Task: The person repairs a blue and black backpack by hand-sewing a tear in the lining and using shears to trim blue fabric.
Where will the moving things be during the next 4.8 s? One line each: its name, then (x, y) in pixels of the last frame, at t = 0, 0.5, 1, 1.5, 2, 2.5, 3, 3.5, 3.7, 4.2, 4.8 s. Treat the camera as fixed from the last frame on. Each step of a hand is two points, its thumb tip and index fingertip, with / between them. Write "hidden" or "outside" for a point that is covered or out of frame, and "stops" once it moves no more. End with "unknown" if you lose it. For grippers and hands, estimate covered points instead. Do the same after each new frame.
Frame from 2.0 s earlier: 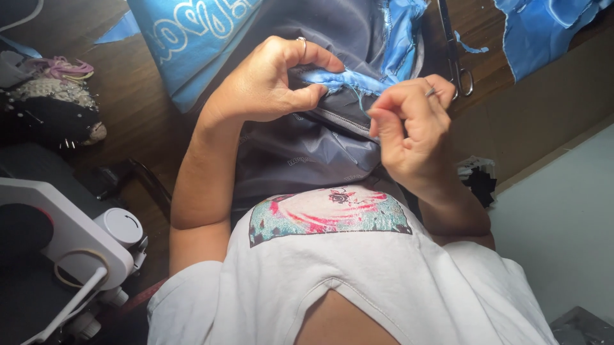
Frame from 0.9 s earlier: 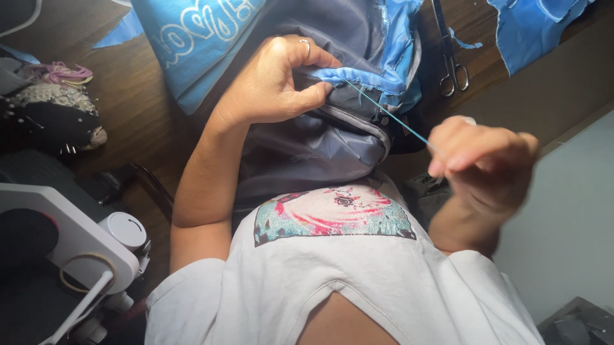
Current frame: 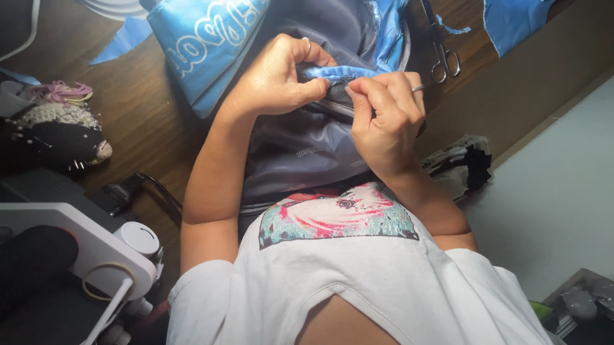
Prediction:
blue and black backpack: (315, 111) (314, 109) (319, 110) (322, 109) (323, 108) (320, 107) (321, 106) (321, 103) (321, 102) (320, 101) (327, 107)
sewing needle with blue thread: (345, 86) (343, 88) (351, 72) (350, 74) (346, 73) (347, 74) (349, 73) (346, 67) (345, 65) (341, 59) hidden
left hand: (321, 84)/(332, 78) (322, 71)/(321, 84) (333, 71)/(337, 65) (332, 80)/(338, 58) (332, 57)/(331, 55) (322, 78)/(341, 59) (334, 71)/(341, 59) (334, 65)/(336, 59) (324, 65)/(333, 57) (341, 63)/(329, 37) (345, 81)/(345, 69)
right hand: (357, 83)/(354, 89) (354, 83)/(351, 93) (365, 65)/(362, 74) (361, 72)/(362, 79) (357, 73)/(359, 80) (358, 74)/(361, 82) (357, 78)/(363, 79) (443, 19)/(453, 16) outside/(411, 20) (341, 55)/(349, 53) (347, 46)/(348, 54)

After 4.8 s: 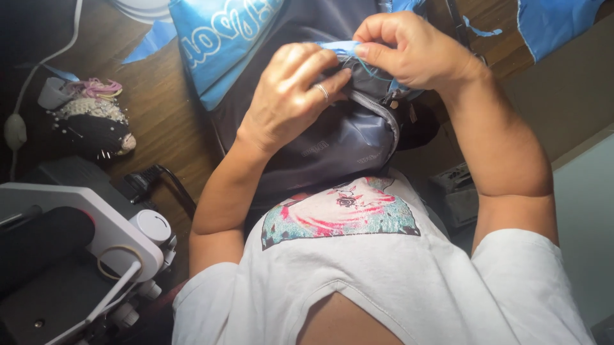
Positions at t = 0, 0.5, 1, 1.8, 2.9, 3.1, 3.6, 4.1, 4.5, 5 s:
blue and black backpack: (331, 110) (347, 106) (308, 101) stops
sewing needle with blue thread: hidden hidden hidden (344, 50) (343, 56) (357, 56) (353, 67) stops
left hand: (348, 85)/(347, 74) (338, 84)/(335, 80) (332, 62)/(324, 53) (328, 66)/(336, 49) (330, 59)/(331, 52) (327, 62)/(332, 53) (331, 62)/(334, 54) (332, 62)/(334, 54) (341, 48)/(338, 34) (338, 46)/(321, 30)
right hand: (355, 50)/(356, 58) (355, 53)/(354, 56) (352, 55)/(351, 56) (345, 65)/(347, 71) (352, 53)/(357, 54) (373, 65)/(361, 54) (363, 70)/(359, 68) (364, 72)/(358, 70) (362, 72)/(361, 75) (362, 74)/(359, 76)

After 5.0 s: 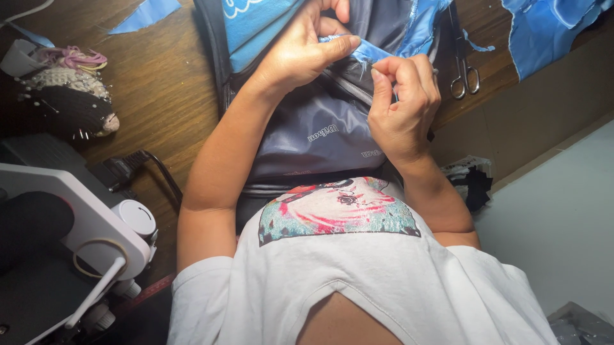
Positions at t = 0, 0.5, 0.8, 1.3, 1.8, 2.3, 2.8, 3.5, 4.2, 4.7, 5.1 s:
sewing needle with blue thread: (370, 65) (366, 63) (360, 63) (353, 48) (358, 5) (363, 37) (367, 62) (363, 63) (361, 61) (360, 64) (353, 65)
left hand: (358, 40)/(342, 21) (356, 40)/(334, 21) (355, 42)/(335, 25) (337, 56)/(338, 25) (341, 32)/(338, 30) (334, 38)/(349, 45) (339, 52)/(345, 57) (341, 61)/(353, 42) (343, 60)/(353, 42) (343, 49)/(352, 41) (334, 59)/(355, 49)
right hand: (381, 72)/(378, 73) (377, 67)/(375, 68) (373, 64)/(370, 66) (359, 54)/(362, 47) outside/(363, 32) (442, 41)/(456, 32) (378, 66)/(373, 63) (374, 64)/(371, 64) (372, 61)/(368, 62) (368, 64)/(368, 64) (357, 64)/(360, 61)

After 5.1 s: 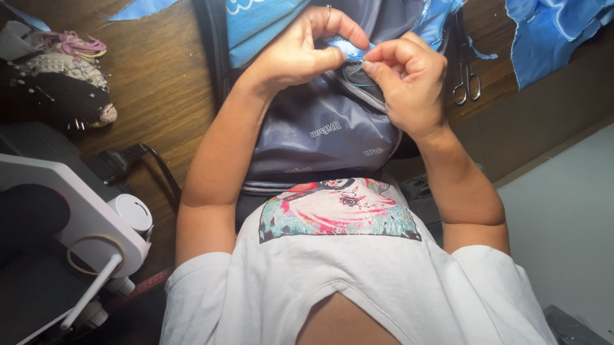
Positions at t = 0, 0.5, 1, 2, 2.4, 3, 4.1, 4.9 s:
blue and black backpack: (326, 90) (325, 88) (324, 86) (328, 114) (326, 82) stops
sewing needle with blue thread: (361, 61) (362, 57) (337, 47) (377, 47) (397, 47) (400, 41) (357, 54) (356, 52)
left hand: (342, 54)/(363, 45) (333, 50)/(363, 34) (338, 39)/(353, 11) (341, 38)/(344, 43) (350, 45)/(351, 33) (351, 49)/(347, 43) (347, 39)/(335, 20) (347, 37)/(333, 23)
right hand: (364, 60)/(368, 58) (367, 58)/(369, 55) (342, 48)/(347, 43) outside/(291, 15) (416, 30)/(413, 40) (414, 25)/(408, 46) (362, 56)/(367, 59) (357, 67)/(366, 59)

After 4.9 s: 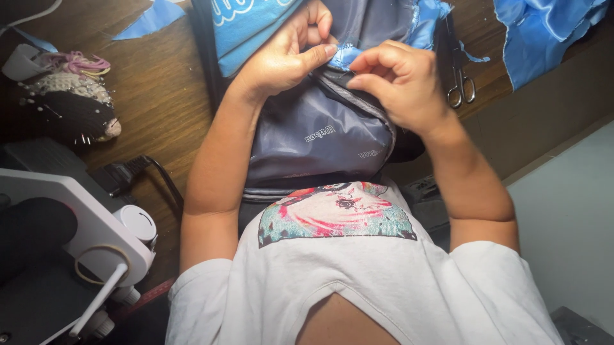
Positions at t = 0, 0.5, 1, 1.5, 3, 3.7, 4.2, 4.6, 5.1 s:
sewing needle with blue thread: (345, 63) (345, 55) (328, 38) (327, 32) (342, 99) (361, 21) (355, 69) (352, 60) (351, 57)
left hand: (337, 49)/(322, 37) (318, 27)/(323, 25) (313, 8)/(335, 33) (304, 3)/(322, 13) (324, 46)/(308, 26) (321, 61)/(321, 57) (327, 62)/(324, 55) (327, 61)/(331, 53) (327, 60)/(332, 50)
right hand: (348, 78)/(356, 69) (346, 65)/(353, 52) (330, 39)/(342, 44) (329, 31)/(344, 34) (360, 89)/(369, 76) (348, 52)/(345, 38) (364, 65)/(381, 48) (363, 58)/(355, 60) (364, 58)/(358, 57)

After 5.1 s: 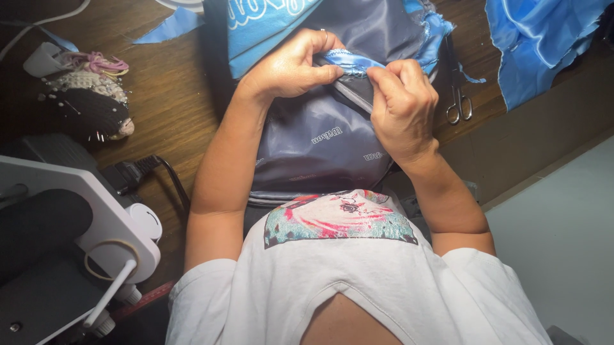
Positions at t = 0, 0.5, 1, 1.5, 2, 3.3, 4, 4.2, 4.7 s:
sewing needle with blue thread: (365, 71) (358, 73) (355, 70) (338, 58) (336, 53) hidden (353, 69) (350, 68) (347, 67)
left hand: (341, 72)/(346, 64) (342, 63)/(347, 68) (346, 58)/(346, 71) (329, 51)/(342, 41) (322, 59)/(334, 44) (337, 63)/(343, 53) (332, 66)/(345, 49) (336, 60)/(344, 49) (335, 55)/(347, 48)
right hand: (376, 72)/(371, 71) (365, 74)/(363, 72) (356, 73)/(363, 60) (341, 58)/(344, 56) (342, 62)/(342, 49) (287, 56)/(294, 55) (357, 67)/(357, 66) (355, 68)/(358, 69) (349, 70)/(352, 65)

